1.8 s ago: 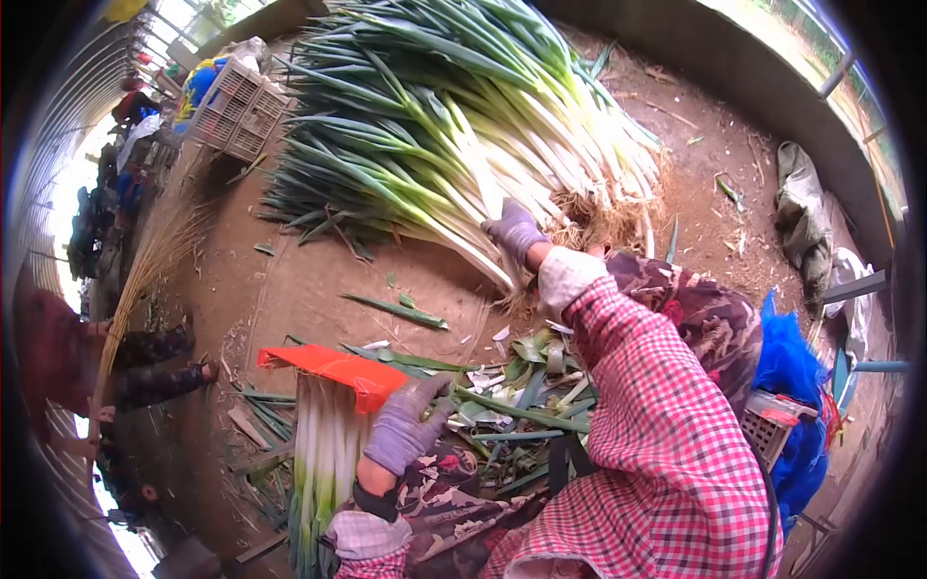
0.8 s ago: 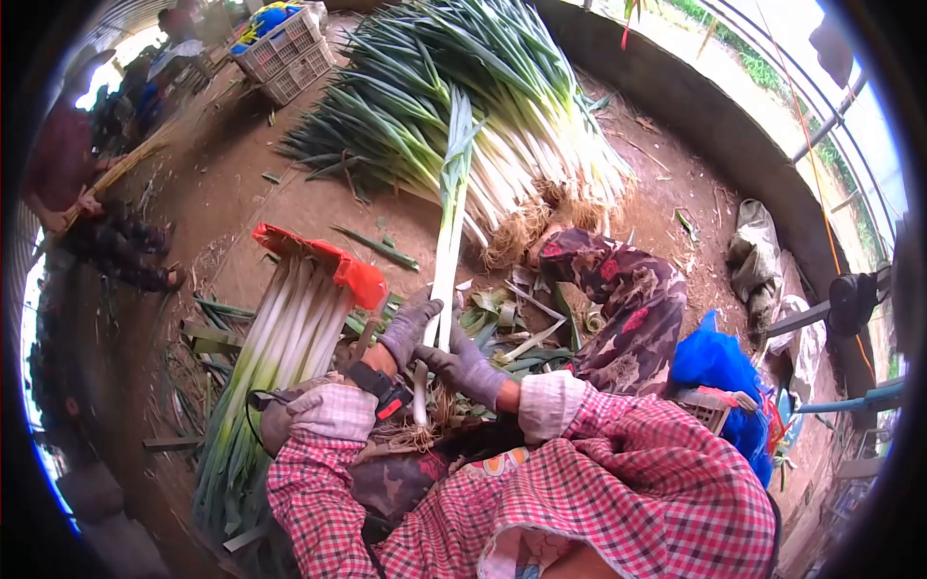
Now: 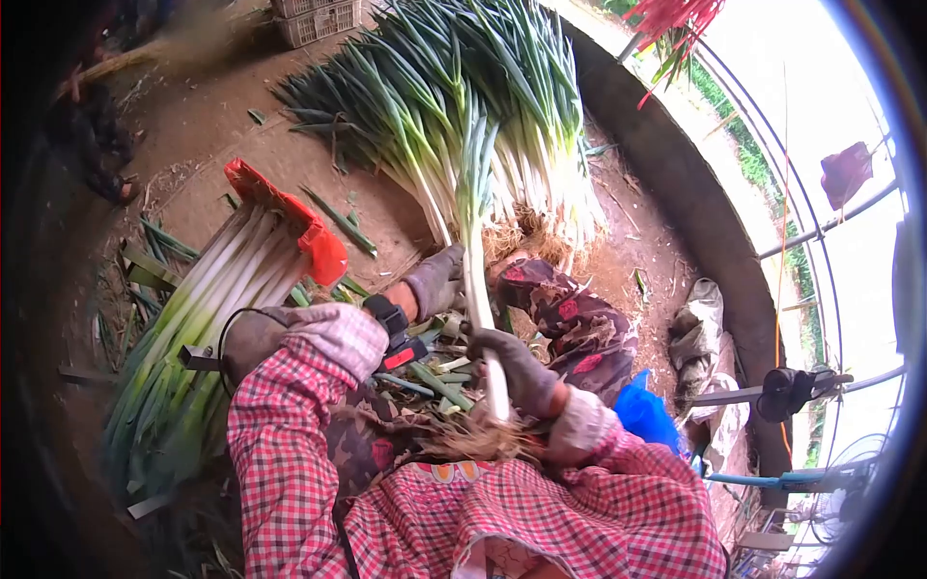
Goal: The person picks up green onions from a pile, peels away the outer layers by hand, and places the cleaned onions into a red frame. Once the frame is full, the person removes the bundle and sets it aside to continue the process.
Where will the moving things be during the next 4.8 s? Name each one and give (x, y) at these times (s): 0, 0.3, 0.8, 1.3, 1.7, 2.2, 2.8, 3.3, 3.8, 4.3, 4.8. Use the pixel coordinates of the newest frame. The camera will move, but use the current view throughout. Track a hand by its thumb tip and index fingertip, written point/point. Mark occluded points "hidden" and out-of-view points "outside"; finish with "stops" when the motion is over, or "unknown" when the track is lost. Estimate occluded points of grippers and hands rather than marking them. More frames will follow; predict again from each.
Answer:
pair of green onions: (471, 224) (495, 246) (376, 200) (93, 340) (171, 329) (141, 338) (171, 316) (167, 320) (172, 309) (189, 303) hidden
left hand: (467, 246)/(477, 253) (462, 190)/(495, 204) (233, 104)/(278, 64) (46, 359)/(41, 353) (159, 404)/(135, 381) (157, 375)/(142, 353) (172, 367)/(154, 341) (168, 373)/(153, 348) (160, 368)/(152, 345) (162, 368)/(162, 357) (443, 250)/(451, 221)
right hand: (474, 334)/(468, 337) (569, 411)/(540, 400) (568, 442)/(541, 408) (223, 228)/(215, 211) (252, 238)/(248, 230) (235, 230)/(229, 223) (239, 251)/(239, 235) (221, 276)/(209, 255) (227, 278)/(220, 252) (218, 303)/(209, 268) (473, 205)/(478, 198)

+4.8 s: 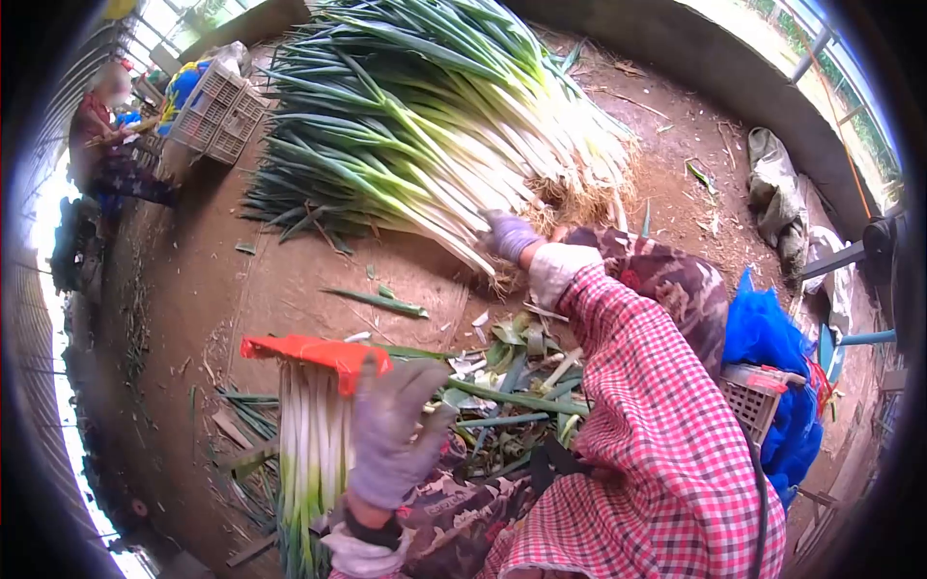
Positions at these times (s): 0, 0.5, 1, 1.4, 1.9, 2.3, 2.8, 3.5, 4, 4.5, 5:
single green onion: hidden (416, 141) (397, 189) (372, 380) (297, 489) (230, 560) (278, 474) (268, 465) hidden hidden hidden
thin green onion with forked leaves: hidden hidden (355, 197) (344, 261) stops
small bunch of green onions: hidden hidden hidden hidden hidden hidden hidden hidden (409, 177) (388, 242) (442, 431)
left hand: (447, 411)/(436, 375) (430, 377)/(429, 348) (420, 393)/(411, 358) (410, 385)/(376, 351) (269, 425)/(250, 425) outside (292, 503)/(278, 498) (268, 490)/(256, 474) (434, 392)/(428, 366) (437, 383)/(423, 345) (429, 368)/(421, 343)
right hand: (479, 233)/(481, 217) (491, 197)/(506, 194) (442, 302)/(448, 305) (463, 489)/(467, 479) outside (288, 500)/(268, 485) (290, 370)/(292, 365) (425, 389)/(409, 384) (456, 244)/(472, 226) (456, 318)/(451, 318) (563, 566)/(554, 539)

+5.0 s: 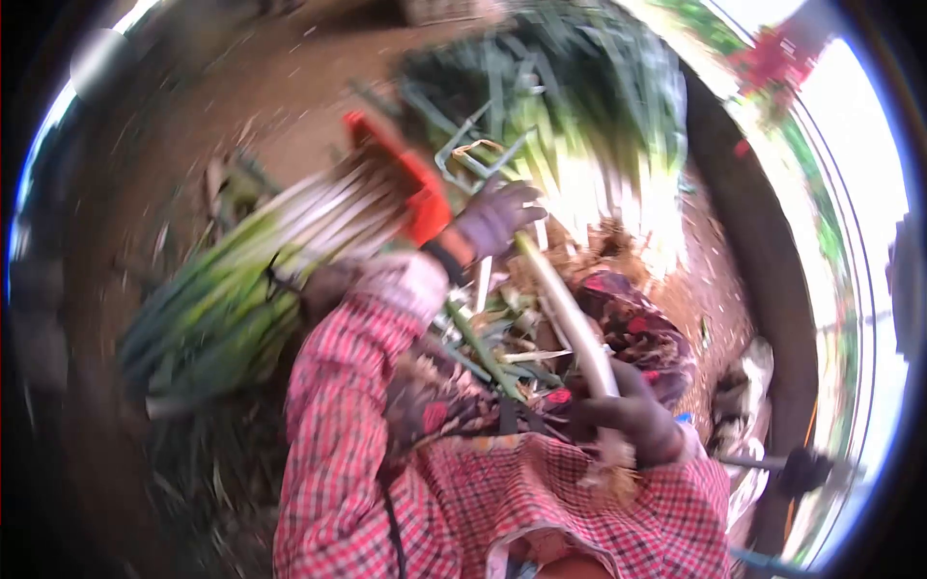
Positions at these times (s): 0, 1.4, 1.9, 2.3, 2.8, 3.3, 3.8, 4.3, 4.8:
small bunch of green onions: (533, 253) (251, 222) (301, 200) hidden hidden hidden hidden hidden hidden
single green onion: hidden (494, 172) (494, 172) (493, 173) (470, 175) (475, 185) (473, 196) (542, 246) (277, 155)
left hand: (518, 231)/(540, 208) (225, 260)/(222, 244) (219, 248)/(214, 220) (517, 195)/(498, 147) (510, 235)/(527, 211) (472, 276)/(495, 239) (481, 280)/(481, 267) (513, 231)/(520, 224) (172, 160)/(176, 135)
right hand: (585, 404)/(573, 386) (321, 188)/(323, 167) (325, 210)/(319, 181) (545, 223)/(547, 210) (536, 255)/(532, 248) (504, 264)/(490, 270) (515, 269)/(488, 291) (682, 350)/(649, 367) (498, 214)/(481, 191)

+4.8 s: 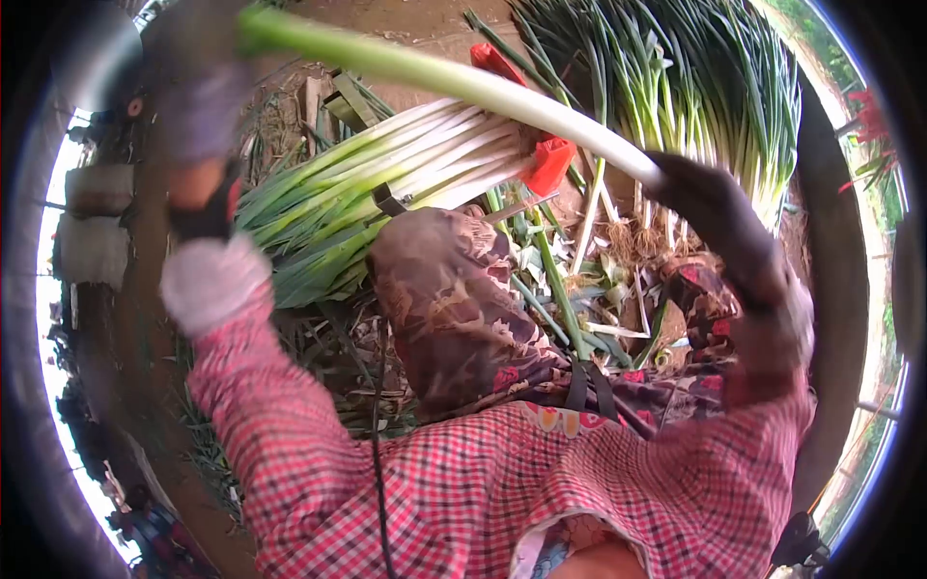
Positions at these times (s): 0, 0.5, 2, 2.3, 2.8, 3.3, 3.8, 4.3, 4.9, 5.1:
single green onion: (413, 69) (379, 238) (365, 248) (365, 245) (354, 237) hidden hidden hidden hidden hidden
single green onion: (600, 162) (600, 162) (600, 162) (600, 162) (600, 162) (600, 162) (602, 154) (584, 150) (599, 181) (633, 238)
left hand: (283, 59)/(291, 33) (333, 261)/(329, 237) (224, 265)/(218, 268) (218, 211)/(215, 205) (245, 220)/(247, 220) (242, 212)/(241, 206) (427, 92)/(444, 66) (610, 245)/(613, 238) (626, 229)/(653, 222) (632, 223)/(641, 223)
right hand: (654, 189)/(639, 159) (518, 165)/(515, 162) (507, 173)/(501, 168) (508, 174)/(500, 169) (451, 152)/(445, 125) (441, 135)/(447, 110) (575, 271)/(572, 267) (573, 243)/(581, 242) (654, 275)/(645, 282) (719, 385)/(701, 371)

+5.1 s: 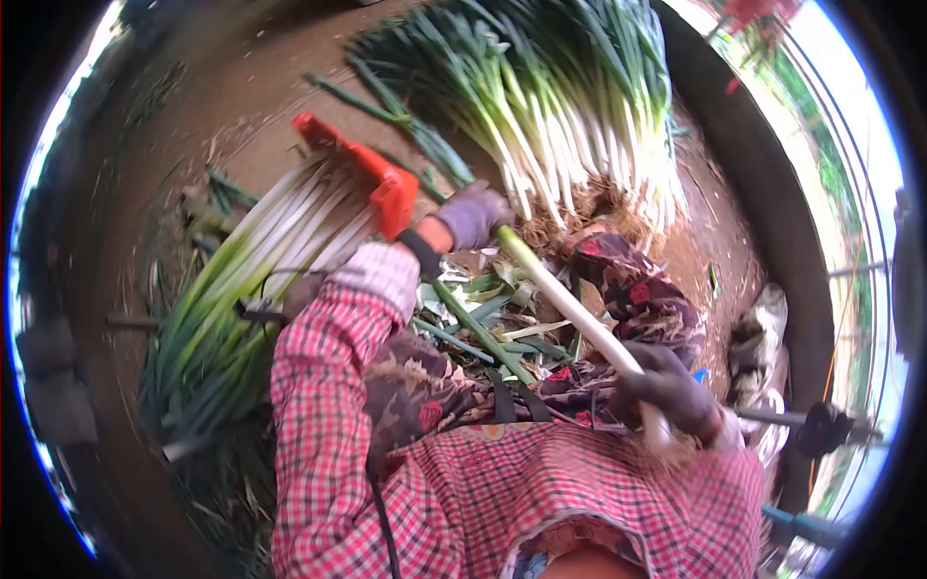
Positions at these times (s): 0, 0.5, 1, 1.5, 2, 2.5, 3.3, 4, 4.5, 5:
single green onion: (510, 242) (354, 141) (203, 252) (243, 238) (238, 243) (241, 236) hidden hidden hidden hidden
pair of green onions: hidden hidden hidden hidden hidden hidden (512, 112) (511, 127) (486, 183) (367, 243)
left hand: (492, 235)/(502, 230) (164, 128)/(142, 102) (176, 300)/(164, 278) (212, 283)/(201, 267) (211, 280)/(202, 269) (210, 276)/(201, 262) (512, 238)/(518, 224) (473, 212)/(479, 230) (472, 249)/(476, 248) (331, 132)/(379, 124)
right hand: (618, 384)/(599, 369) (560, 373)/(532, 284) (284, 173)/(272, 166) (298, 180)/(300, 173) (291, 184)/(300, 172) (290, 195)/(284, 173) (538, 188)/(561, 175) (476, 236)/(479, 229) (444, 294)/(443, 300) (426, 486)/(398, 424)

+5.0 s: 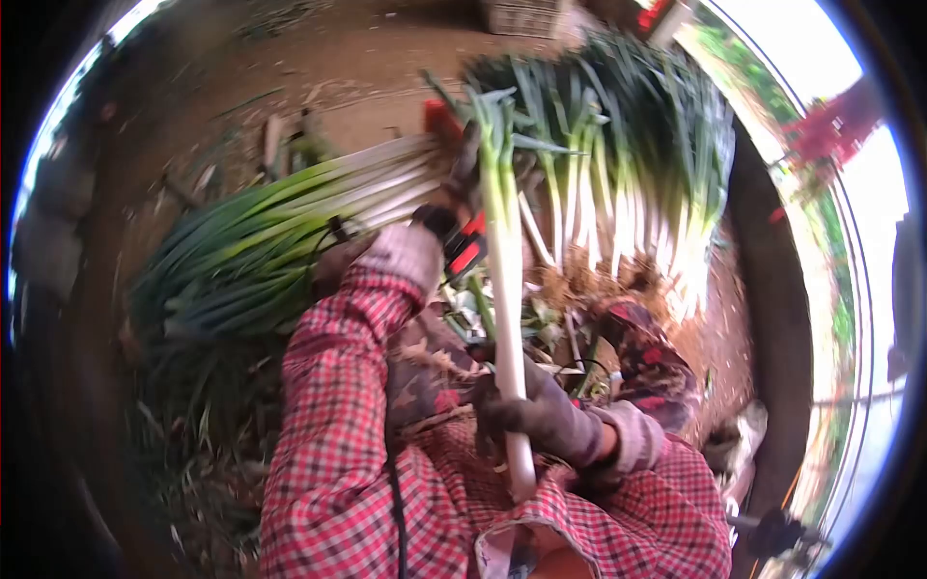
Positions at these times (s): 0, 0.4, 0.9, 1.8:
pair of green onions: (500, 210) (283, 148) (303, 178) (308, 185)
left hand: (481, 123)/(518, 136) (137, 129)/(161, 109) (177, 246)/(169, 242) (281, 229)/(286, 205)
right hand: (490, 411)/(475, 355) (462, 260)/(446, 236) (417, 142)/(418, 140) (383, 180)/(379, 158)

